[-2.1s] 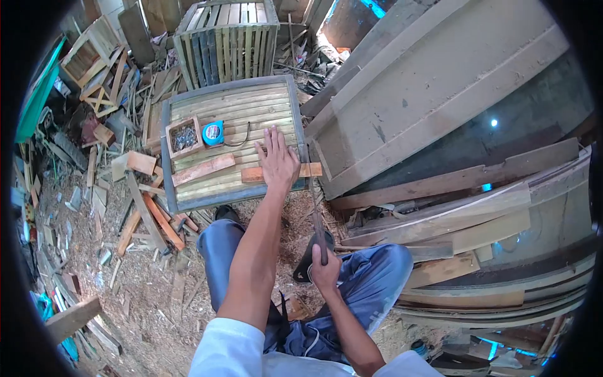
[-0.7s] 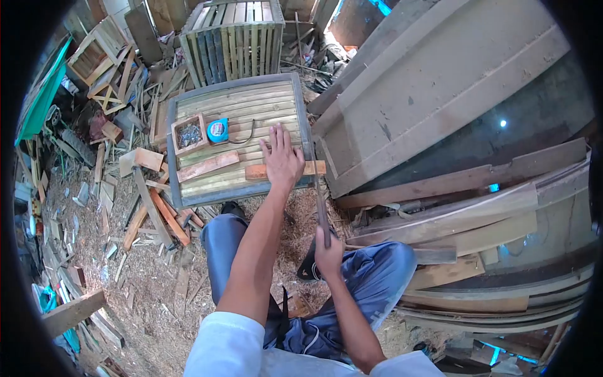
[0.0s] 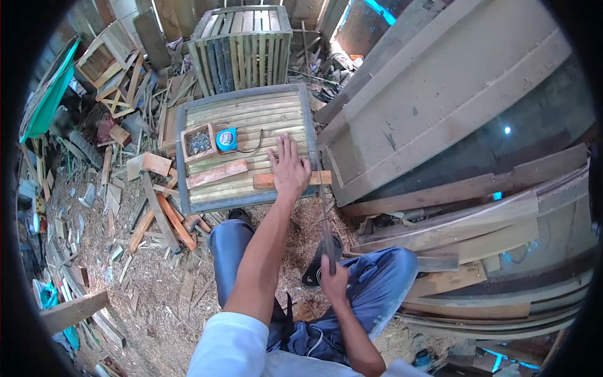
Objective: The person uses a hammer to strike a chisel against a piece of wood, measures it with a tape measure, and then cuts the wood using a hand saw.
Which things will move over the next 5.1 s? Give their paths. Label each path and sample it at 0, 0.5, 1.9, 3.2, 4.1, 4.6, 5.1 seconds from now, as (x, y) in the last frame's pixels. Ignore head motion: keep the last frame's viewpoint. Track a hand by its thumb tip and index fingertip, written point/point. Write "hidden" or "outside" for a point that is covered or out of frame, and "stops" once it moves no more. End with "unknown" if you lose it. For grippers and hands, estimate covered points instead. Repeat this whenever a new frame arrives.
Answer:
hand saw with brown handle: (328, 231) (329, 236) (324, 225) (326, 239) (324, 218) (327, 205) (325, 195)
right hand: (325, 254)/(324, 265) (325, 254)/(327, 269) (321, 245)/(321, 257) (323, 261)/(320, 271) (321, 247)/(319, 254) (324, 234)/(321, 240) (320, 229)/(317, 236)

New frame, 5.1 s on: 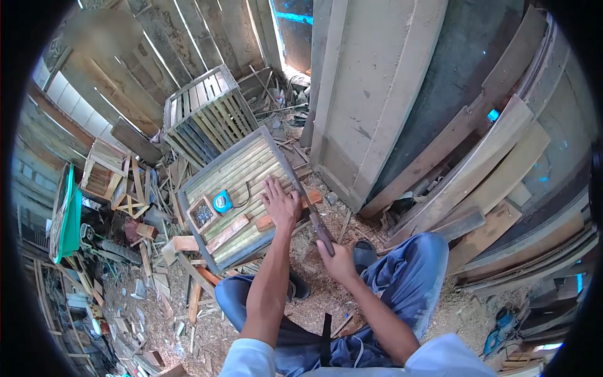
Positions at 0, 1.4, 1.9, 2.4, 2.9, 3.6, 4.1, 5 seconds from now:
hand saw with brown handle: (313, 213) (324, 237) (334, 253) (326, 241) (331, 241) (315, 215) (315, 211) (313, 210)
right hand: (320, 245)/(324, 251) (333, 269)/(337, 274) (337, 272)/(345, 283) (329, 266)/(337, 277) (336, 263)/(345, 275) (322, 239)/(331, 243) (321, 235)/(326, 238) (315, 236)/(320, 238)

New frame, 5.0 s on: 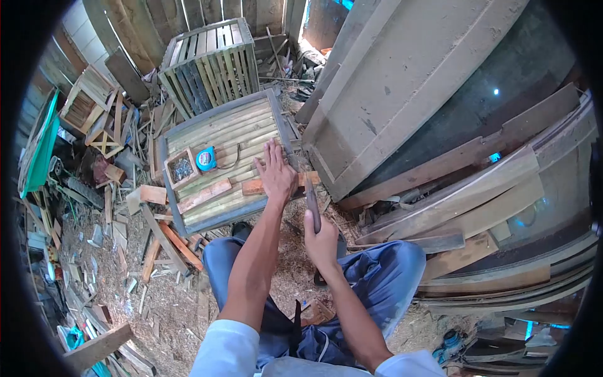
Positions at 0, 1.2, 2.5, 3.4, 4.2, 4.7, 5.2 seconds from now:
hand saw with brown handle: (310, 191) (319, 222) (306, 185) (305, 172) (314, 181) (323, 211) (315, 200)
right hand: (308, 220)/(309, 222) (321, 255)/(323, 263) (300, 213)/(304, 226) (302, 198)/(308, 208) (311, 209)/(313, 219) (317, 241)/(322, 255) (313, 230)/(320, 244)

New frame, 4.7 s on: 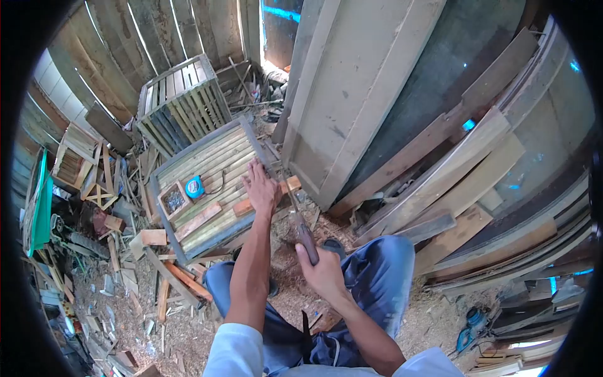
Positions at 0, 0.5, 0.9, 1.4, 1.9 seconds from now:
hand saw with brown handle: (300, 220) (290, 211) (291, 200) (294, 223) (304, 233)
right hand: (299, 247)/(309, 260) (293, 238)/(304, 250) (297, 225)/(306, 240) (296, 253)/(304, 260) (308, 262)/(313, 265)

